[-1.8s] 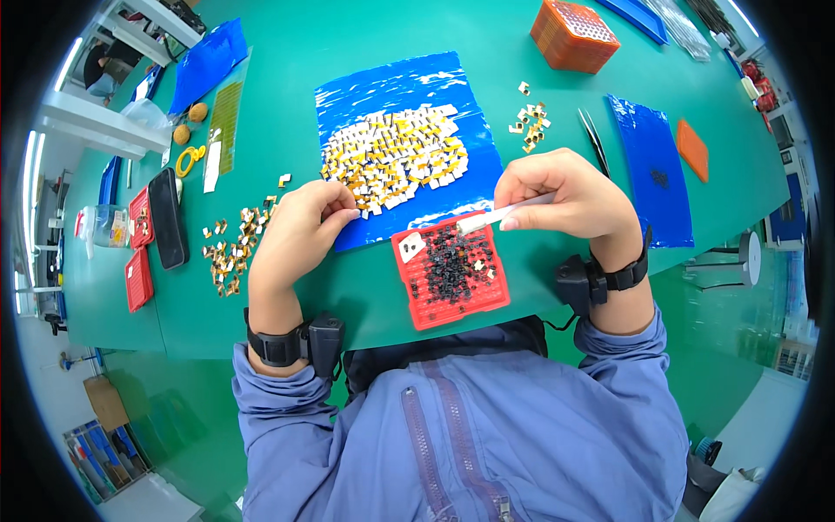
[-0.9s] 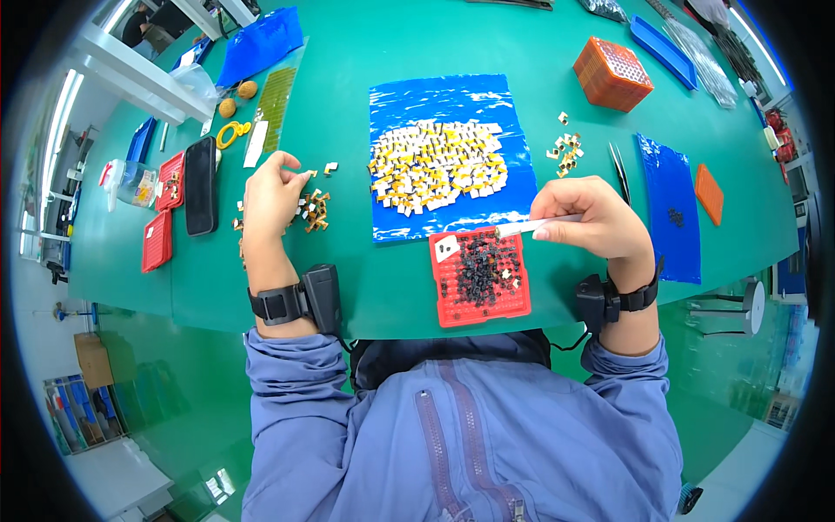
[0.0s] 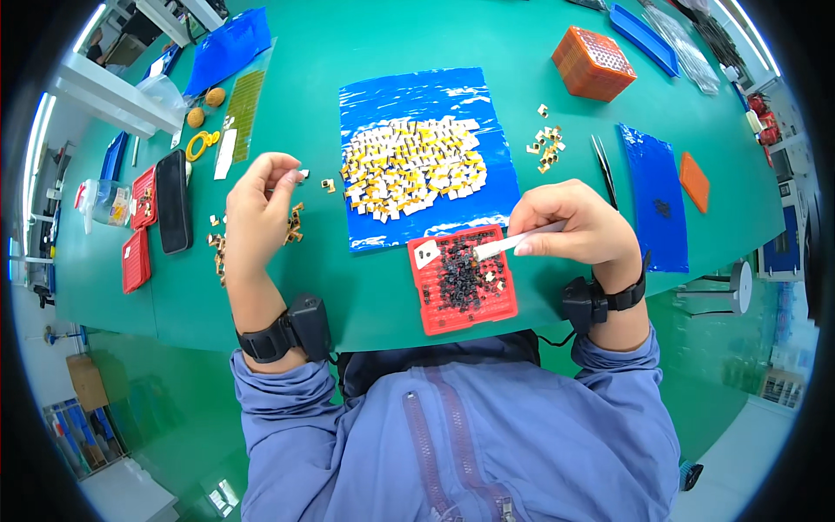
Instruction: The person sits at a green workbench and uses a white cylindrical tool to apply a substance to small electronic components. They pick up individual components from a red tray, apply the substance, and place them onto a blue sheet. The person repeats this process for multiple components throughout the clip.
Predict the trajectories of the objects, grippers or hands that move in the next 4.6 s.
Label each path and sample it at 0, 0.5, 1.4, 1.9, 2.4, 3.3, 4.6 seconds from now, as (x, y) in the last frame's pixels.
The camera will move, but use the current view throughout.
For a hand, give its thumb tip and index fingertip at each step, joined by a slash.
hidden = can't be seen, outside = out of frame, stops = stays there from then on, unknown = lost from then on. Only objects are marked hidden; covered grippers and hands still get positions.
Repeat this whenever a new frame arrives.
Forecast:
white cylindrical tool: (517, 241) (518, 243) (488, 239) (489, 238) (487, 238) (485, 243) (507, 248)
small gold and white component: (303, 174) (333, 185) (440, 241) (442, 243) (438, 245) (441, 246) (451, 266)
left hand: (290, 175)/(290, 171) (323, 183)/(318, 178) (423, 227)/(439, 233) (435, 244)/(432, 233) (431, 240)/(425, 235) (434, 235)/(425, 238) (442, 260)/(436, 253)
right hand: (517, 250)/(518, 238) (516, 252)/(519, 237) (492, 241)/(487, 247) (493, 247)/(487, 240) (491, 250)/(491, 240) (487, 247)/(490, 251) (509, 265)/(513, 245)

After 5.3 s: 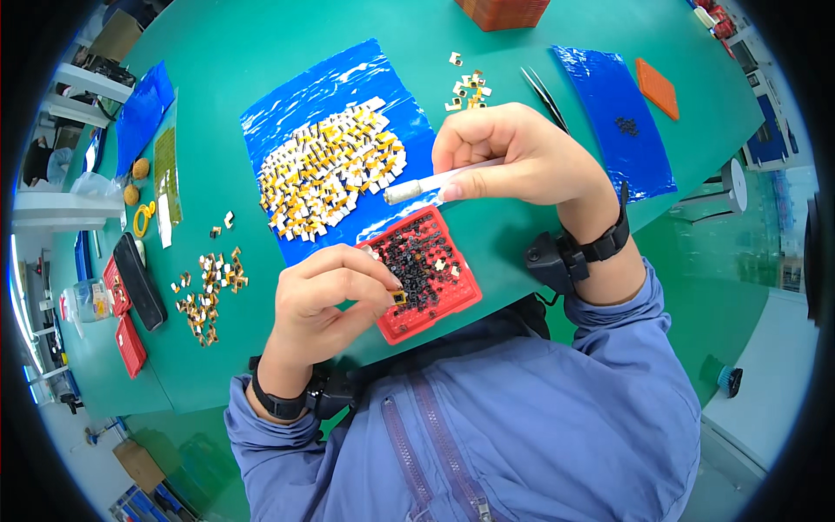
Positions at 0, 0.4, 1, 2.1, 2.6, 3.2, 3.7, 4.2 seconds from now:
white cylindrical tool: (442, 180) (440, 179) (445, 175) (445, 176) (434, 217) (417, 239) (419, 241) (425, 246)
small gold and white component: (398, 298) (398, 298) (299, 237) hidden hidden hidden hidden hidden
small gold and white component: hidden hidden hidden (217, 245) (347, 250) (365, 262) (371, 270) (378, 280)
left hand: (386, 299)/(386, 301) (385, 300)/(384, 300) (292, 242)/(286, 236) (218, 248)/(210, 252) (333, 258)/(338, 242) (353, 263)/(347, 253) (361, 273)/(351, 263) (370, 280)/(356, 271)
right hand: (443, 200)/(447, 184) (443, 194)/(451, 182) (444, 183)/(451, 175) (448, 185)/(454, 179) (439, 239)/(444, 217) (418, 241)/(419, 239) (426, 253)/(421, 238) (426, 249)/(424, 239)

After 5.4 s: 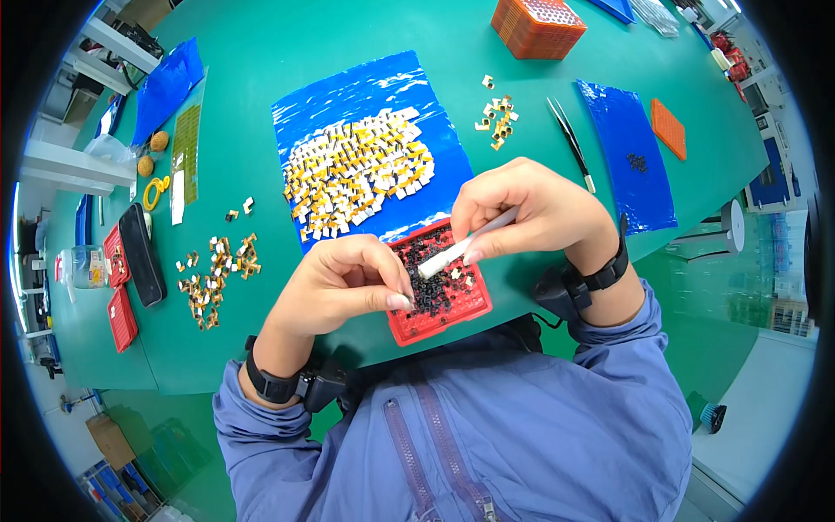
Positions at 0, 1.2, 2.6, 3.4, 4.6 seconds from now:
white cylindrical tool: (466, 244) (468, 229) (466, 224) (468, 221) (449, 237)
small gold and white component: (410, 301) (306, 219) (339, 208) hidden hidden
small gold and white component: hidden hidden hidden (252, 248) (399, 260)
left hand: (402, 302)/(395, 292) (310, 230)/(307, 227) (330, 212)/(323, 204) (249, 249)/(241, 236) (388, 272)/(381, 263)
right hand: (469, 263)/(468, 243) (466, 243)/(470, 227) (466, 238)/(471, 222) (467, 233)/(470, 219) (453, 241)/(448, 236)

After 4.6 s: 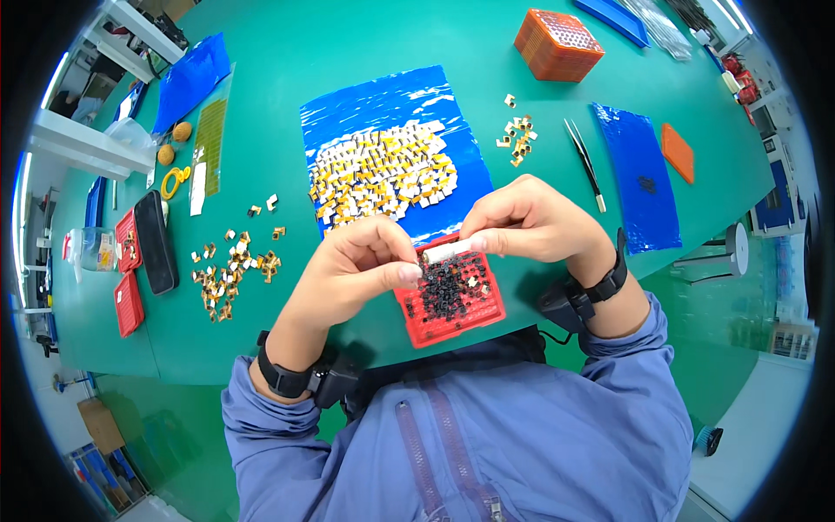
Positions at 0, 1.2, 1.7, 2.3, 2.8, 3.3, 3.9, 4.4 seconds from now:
white cylindrical tool: (470, 245) (469, 252) (472, 249) (486, 246) (493, 229) (492, 232) (492, 228) (493, 225)
small gold and white component: (423, 264) (424, 270) (423, 272) (425, 279) (433, 291) (409, 256) (387, 223) hidden
left hand: (412, 274)/(406, 265) (415, 272)/(407, 263) (416, 273)/(408, 265) (415, 279)/(408, 272) (422, 304)/(418, 293) (399, 259)/(394, 248) (380, 226)/(374, 220) (321, 202)/(309, 190)
right hand: (473, 249)/(468, 245) (471, 257)/(465, 248) (471, 252)/(468, 245) (487, 260)/(487, 247) (494, 246)/(494, 230) (493, 247)/(494, 233) unknown

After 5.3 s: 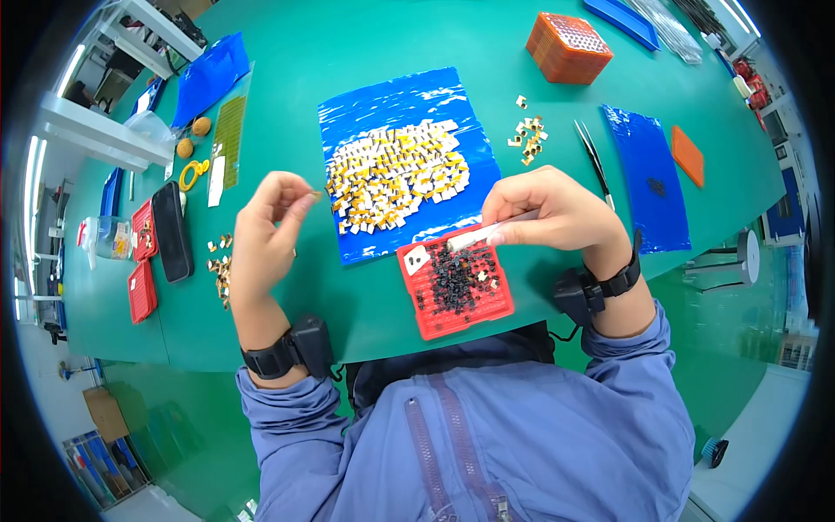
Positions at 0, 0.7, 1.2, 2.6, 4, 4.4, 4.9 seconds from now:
white cylindrical tool: (492, 230) (471, 228) (472, 232) (489, 242) (497, 218) (493, 222) (490, 227)
small gold and white component: (317, 194) (423, 232) (425, 238) (441, 263) (382, 195) hidden hidden
small gold and white component: hidden hidden hidden hidden hidden (287, 246) (345, 218)
left hand: (308, 201)/(309, 198) (405, 223)/(420, 219) (415, 233)/(414, 232) (429, 255)/(424, 255) (373, 203)/(365, 189) (285, 247)/(276, 239) (336, 222)/(335, 211)
right hand: (492, 243)/(495, 230) (474, 226)/(471, 235) (476, 248)/(477, 240) (488, 252)/(490, 240) (494, 226)/(498, 217) (491, 229)/(495, 222) (490, 242)/(492, 226)

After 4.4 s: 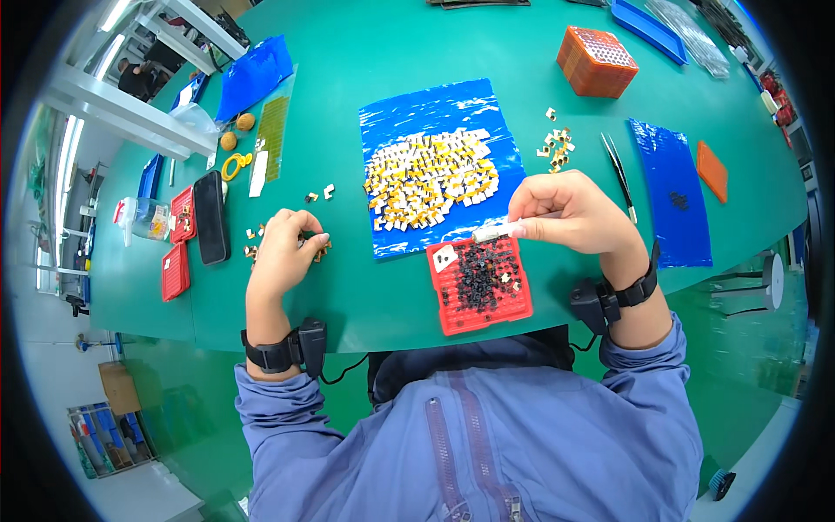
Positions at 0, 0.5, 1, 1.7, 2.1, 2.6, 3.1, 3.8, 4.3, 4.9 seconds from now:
small gold and white component: (324, 239) (381, 214) (449, 207) (462, 241) (463, 243) (468, 251) (472, 258) (472, 285) (476, 288) (443, 231)
left hand: (322, 239)/(314, 231) (372, 217)/(372, 207) (434, 211)/(452, 208) (454, 242)/(449, 234) (455, 243)/(450, 238) (460, 250)/(454, 245) (465, 259)/(457, 252) (462, 287)/(456, 284) (463, 289)/(463, 286) (440, 234)/(435, 229)
right hand: (515, 231)/(519, 226) (513, 243)/(516, 229) (510, 227)/(509, 227) (505, 241)/(506, 234) (510, 241)/(511, 235) (515, 241)/(515, 235) (516, 250)/(516, 242) (520, 237)/(523, 227) (518, 237)/(522, 226) (518, 217)/(524, 212)

